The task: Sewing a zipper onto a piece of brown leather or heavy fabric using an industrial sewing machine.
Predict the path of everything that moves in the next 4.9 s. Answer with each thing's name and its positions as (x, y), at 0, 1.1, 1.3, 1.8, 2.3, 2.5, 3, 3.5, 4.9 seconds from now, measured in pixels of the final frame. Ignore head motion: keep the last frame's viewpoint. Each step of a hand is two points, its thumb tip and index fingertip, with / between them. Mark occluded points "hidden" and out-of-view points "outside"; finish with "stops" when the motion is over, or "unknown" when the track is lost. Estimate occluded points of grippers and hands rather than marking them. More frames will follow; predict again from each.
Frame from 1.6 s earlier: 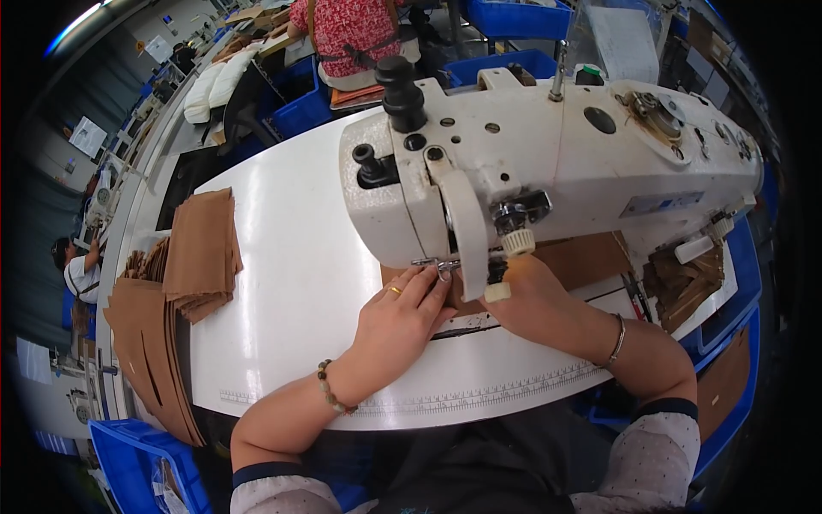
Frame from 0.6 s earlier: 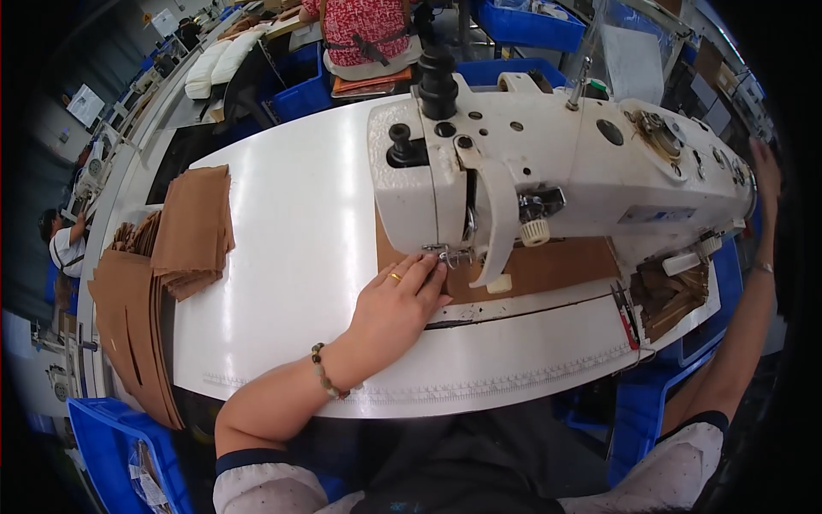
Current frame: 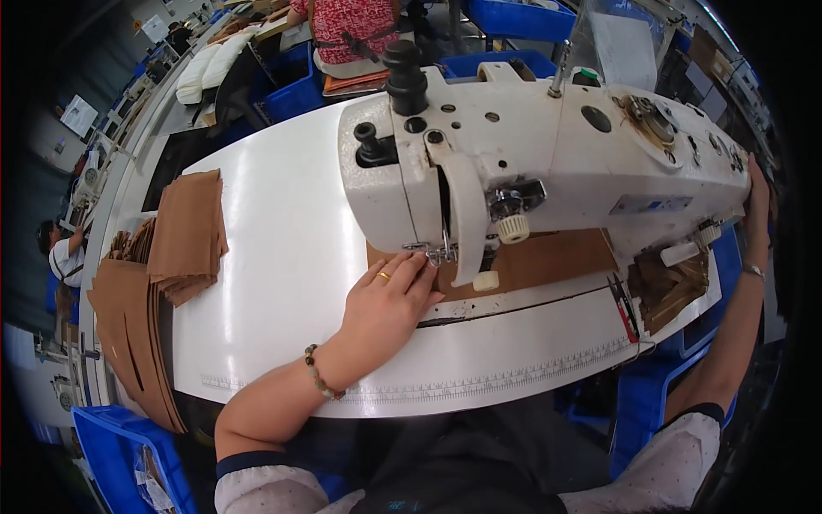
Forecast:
brown fabric panel with zipper: (520, 254) (517, 313) (529, 288) (539, 338) (498, 337) (495, 326) (490, 348) stops
left hand: (436, 298)/(431, 267) outside unknown
right hand: (752, 163)/(738, 162) (630, 281)/(635, 269) (581, 269)/(577, 246) (586, 335)/(580, 325) (449, 449)/(439, 434) (451, 415)/(439, 382) (459, 347)/(461, 289) (462, 344)/(465, 288) (468, 349)/(477, 289)

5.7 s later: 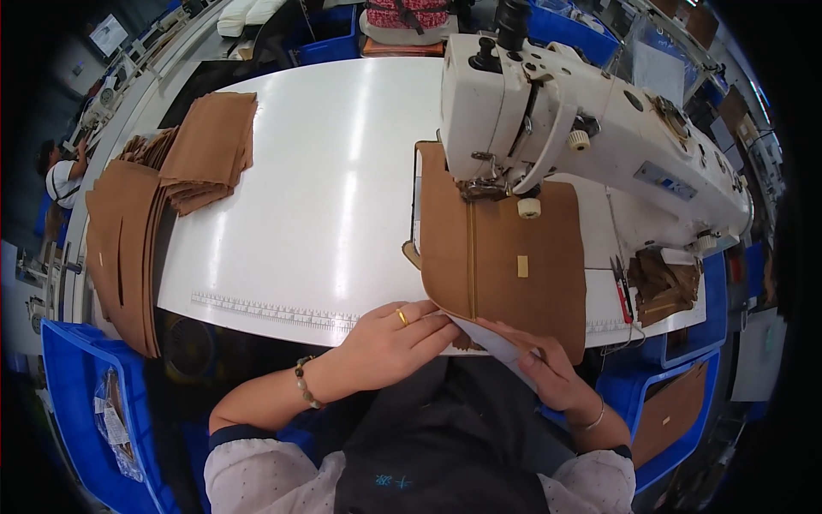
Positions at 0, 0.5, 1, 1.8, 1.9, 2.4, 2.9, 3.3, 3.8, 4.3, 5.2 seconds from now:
brown fabric panel with zipper: (507, 263) (509, 273) (527, 273) (523, 274) (522, 274) (501, 282) (500, 283) (500, 271) (502, 264) (499, 251) (499, 233)
left hand: (436, 342)/(451, 325) (443, 354)/(459, 333) (464, 349)/(470, 326) (464, 354)/(461, 338) (461, 357)/(459, 337) (441, 385)/(456, 352) (423, 330)/(424, 286) (441, 348)/(449, 279) (448, 349)/(463, 281) (451, 321)/(461, 254) (449, 296)/(451, 242)
right hand: (517, 355)/(485, 324) (569, 324)/(552, 283) (552, 335)/(544, 313) (560, 276)/(556, 252) (572, 264)/(571, 239) (475, 361)/(463, 330) (463, 369)/(464, 332) (467, 343)/(478, 279) (471, 351)/(478, 281) (470, 325)/(477, 253) (473, 298)/(481, 253)

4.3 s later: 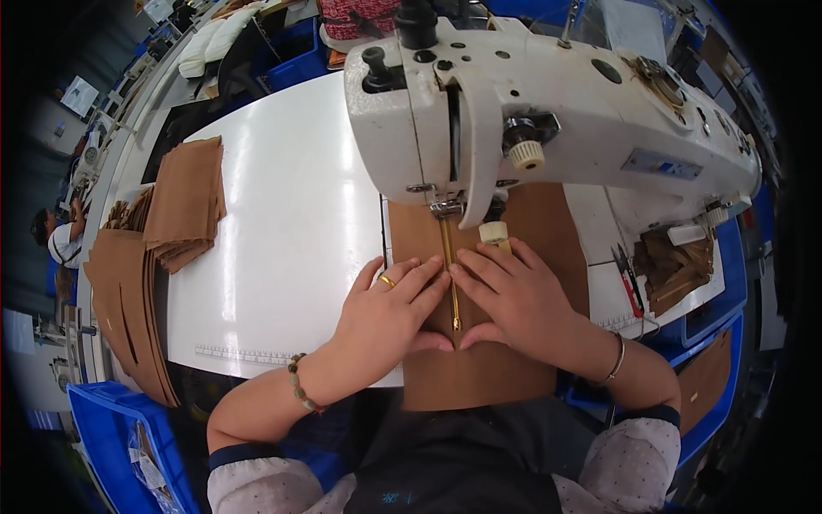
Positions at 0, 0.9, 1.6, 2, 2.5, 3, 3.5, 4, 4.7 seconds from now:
brown fabric panel with zipper: (485, 263) (482, 244) (482, 244) (480, 246) (471, 239) (477, 243) (473, 222) (478, 220) (475, 227)
left hand: (443, 345)/(444, 274) (438, 320)/(431, 263) (439, 330)/(442, 275) (441, 333)/(446, 275) (443, 289)/(439, 236) (444, 279)/(439, 230) (405, 252)/(421, 227) (428, 260)/(434, 244) (440, 285)/(437, 244)
right hand: (465, 345)/(461, 270) (464, 317)/(465, 269) (468, 324)/(460, 274) (469, 328)/(460, 275) (464, 291)/(460, 242) (479, 255)/(469, 224) (454, 284)/(439, 263) (469, 244)/(467, 239) (455, 292)/(454, 251)

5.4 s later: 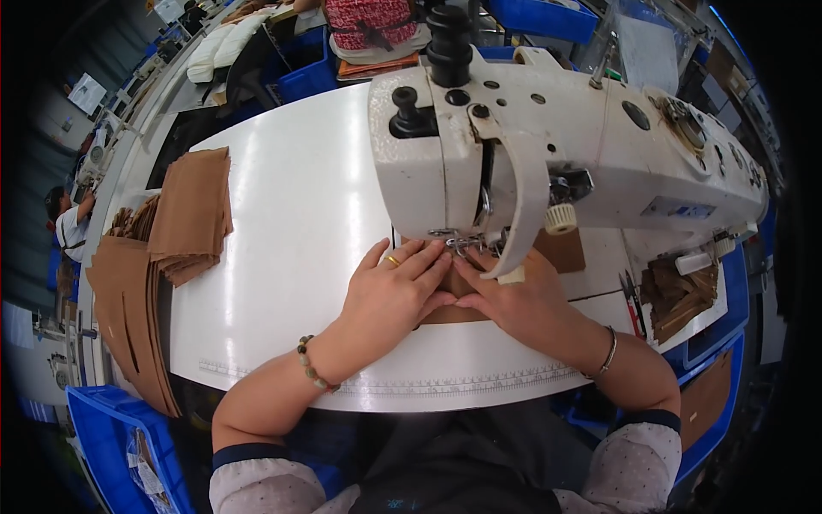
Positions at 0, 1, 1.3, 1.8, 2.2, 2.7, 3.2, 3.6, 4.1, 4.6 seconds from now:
brown fabric panel with zipper: (482, 257) (477, 262) (478, 267) (523, 286) (506, 290) (523, 295) (520, 301) stops
left hand: (448, 300)/(443, 258) (449, 292)/(445, 254) (448, 292)/(445, 255) (448, 314)/(445, 265) (461, 322)/(450, 268) (459, 326)/(447, 267) (463, 329)/(450, 277) stops
right hand: (464, 305)/(465, 264) (468, 290)/(474, 259) (494, 264)/(501, 258) (465, 350)/(471, 313) (503, 334)/(510, 314) (764, 163)/(759, 164) (768, 190)/(760, 185) (768, 207)/(761, 199) (766, 213)/(757, 203) (755, 223)/(748, 212)

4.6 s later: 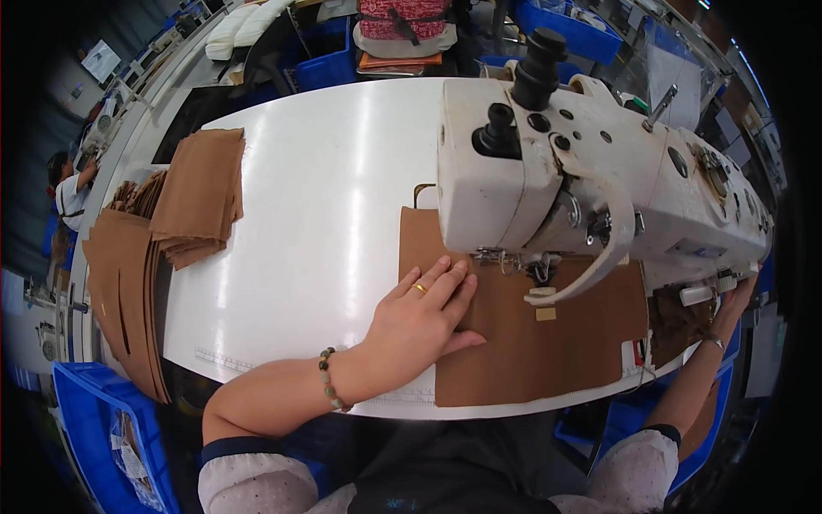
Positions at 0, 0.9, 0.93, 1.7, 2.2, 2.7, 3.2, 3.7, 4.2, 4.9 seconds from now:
brown fabric panel with zipper: (533, 317) (536, 309) (535, 309) (529, 314) (531, 312) (536, 306) (536, 306) (534, 303) (528, 297) (537, 298)
left hand: (473, 338)/(468, 284) (473, 336)/(468, 275) (472, 335)/(468, 275) (472, 328)/(466, 269) (473, 325)/(466, 267) (477, 325)/(469, 269) (478, 325)/(470, 269) (480, 325)/(473, 267) (490, 322)/(479, 265) (478, 320)/(472, 264)
right hand: (755, 262)/(749, 250) (764, 289)/(768, 273) (755, 295)/(759, 278) (535, 274)/(548, 283) (530, 266)/(553, 270) unknown

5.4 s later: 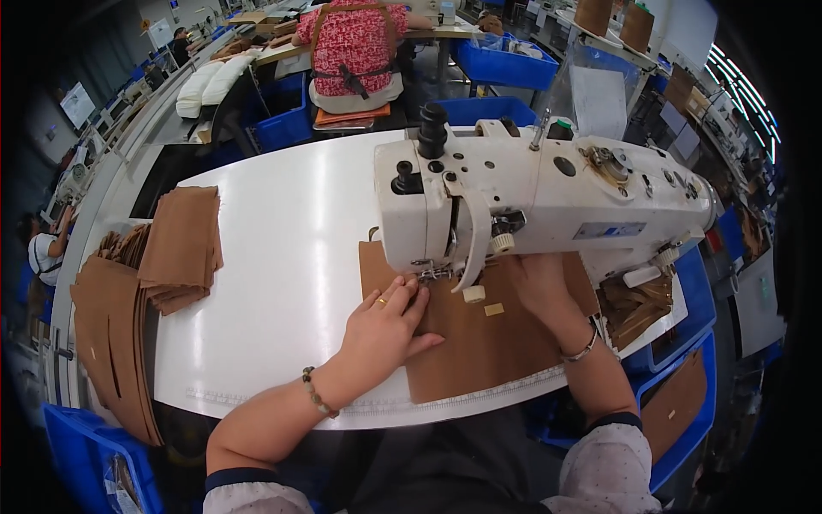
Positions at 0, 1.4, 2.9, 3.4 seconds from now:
brown fabric panel with zipper: (485, 308) (482, 295) (467, 391) (469, 390)
red thread snips: (601, 330) (601, 330) (532, 344) (442, 313)
left hand: (437, 339)/(423, 291) (412, 314)/(419, 284) (417, 443)/(410, 387) (423, 443)/(417, 386)
right hand: (492, 251)/(487, 246) (372, 326)/(394, 286) (538, 344)/(540, 324) (459, 331)/(450, 314)

